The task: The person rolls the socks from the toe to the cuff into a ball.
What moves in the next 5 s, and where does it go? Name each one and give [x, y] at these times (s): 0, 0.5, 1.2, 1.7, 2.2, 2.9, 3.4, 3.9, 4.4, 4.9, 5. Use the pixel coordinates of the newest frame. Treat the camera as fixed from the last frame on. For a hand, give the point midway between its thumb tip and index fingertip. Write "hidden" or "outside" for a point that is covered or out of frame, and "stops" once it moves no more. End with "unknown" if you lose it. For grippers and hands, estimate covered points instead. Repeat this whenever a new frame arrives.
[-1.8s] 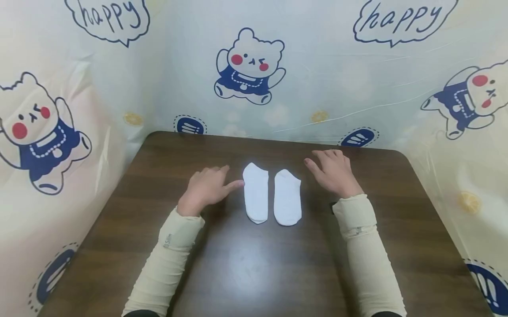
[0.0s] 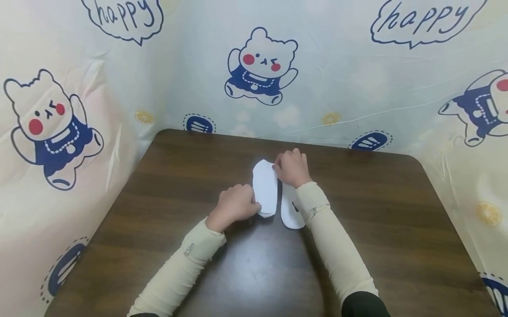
white ankle sock: [265, 188] [281, 189] [296, 195] [297, 197] [299, 197] [298, 195] [298, 194] stops
left hand: [245, 209] [263, 208] [280, 217] [283, 216] [281, 219] [284, 216] [288, 213] [286, 209] [282, 218] [282, 212] [282, 213]
right hand: [268, 166] [284, 166] [300, 175] [302, 174] [303, 212] [297, 226] [296, 215] [294, 211] [293, 217] stops

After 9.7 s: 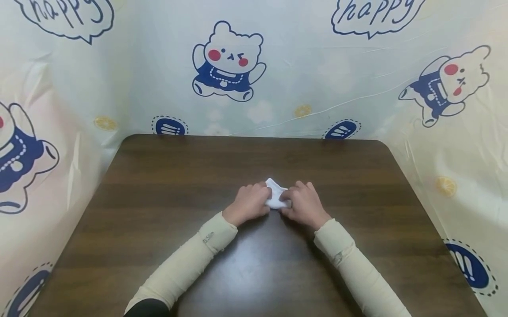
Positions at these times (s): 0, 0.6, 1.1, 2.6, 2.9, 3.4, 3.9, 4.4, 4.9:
white ankle sock: [275, 194] [275, 204] [274, 205] [282, 178] [281, 178] [281, 177] [283, 177] [281, 176] [281, 188]
white ankle sock: [275, 199] [275, 205] [274, 206] [282, 178] [281, 178] [281, 177] [283, 177] [281, 176] [281, 188]
left hand: [259, 205] [261, 197] [262, 199] [267, 180] [273, 186] [273, 186] [268, 179] [267, 171] [269, 171]
right hand: [274, 204] [273, 202] [275, 201] [279, 176] [271, 171] [278, 175] [280, 172] [278, 170] [278, 179]

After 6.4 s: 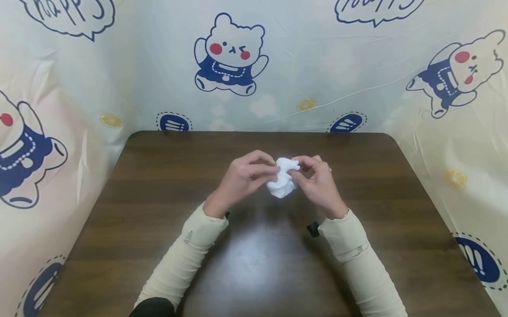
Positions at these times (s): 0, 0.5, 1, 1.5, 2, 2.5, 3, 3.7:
white ankle sock: [283, 177] [293, 172] [304, 155] [297, 152] [288, 167] [284, 171] stops
white ankle sock: [283, 177] [293, 172] [304, 155] [297, 152] [288, 167] [284, 171] stops
left hand: [270, 176] [270, 178] [274, 175] [273, 166] [279, 165] [275, 168] stops
right hand: [282, 169] [292, 163] [304, 150] [298, 148] [286, 159] [285, 162] [291, 157] [287, 164]

